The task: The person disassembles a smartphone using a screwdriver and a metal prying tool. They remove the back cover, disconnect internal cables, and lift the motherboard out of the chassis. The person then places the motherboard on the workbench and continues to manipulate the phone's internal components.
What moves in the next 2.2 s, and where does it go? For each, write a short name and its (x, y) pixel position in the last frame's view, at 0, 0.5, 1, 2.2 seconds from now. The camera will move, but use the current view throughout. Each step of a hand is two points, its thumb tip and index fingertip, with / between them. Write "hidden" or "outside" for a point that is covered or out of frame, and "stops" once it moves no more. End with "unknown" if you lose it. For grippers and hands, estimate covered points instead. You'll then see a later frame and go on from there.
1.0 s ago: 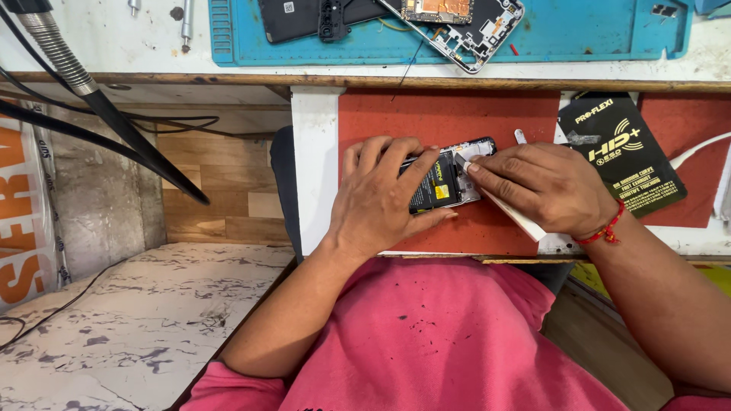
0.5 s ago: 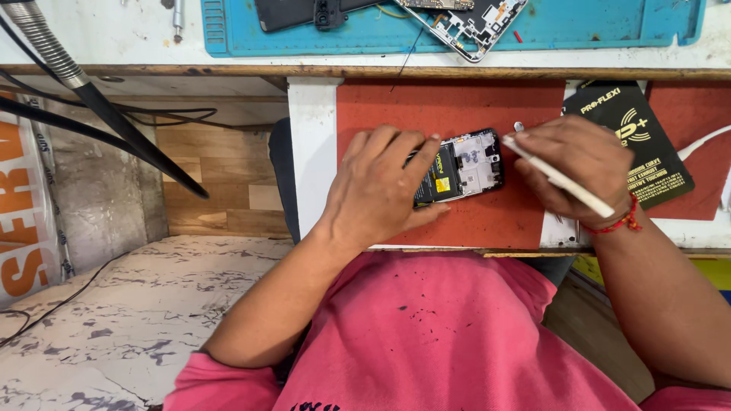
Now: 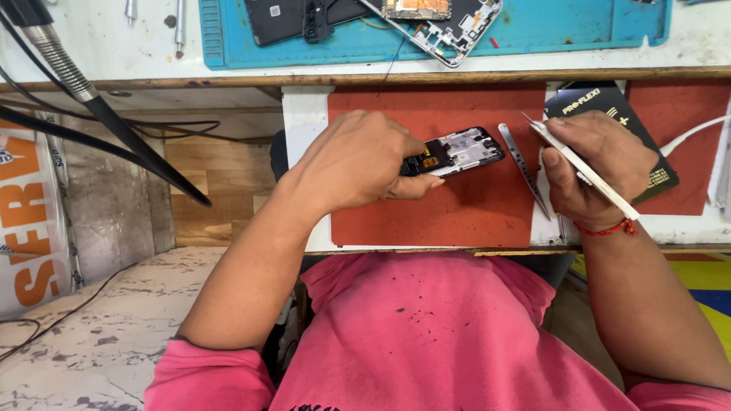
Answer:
opened smartphone chassis with battery: (448, 155) (441, 166) stops
white-handled metal prying tool: (583, 168) (507, 187) (502, 189) (508, 192)
left hand: (435, 188)/(410, 165) (437, 199)/(424, 151) (437, 201)/(425, 151) (451, 208)/(436, 142)
right hand: (545, 140)/(555, 120) (499, 174)/(474, 149) (490, 171)/(465, 149) (481, 166)/(468, 158)

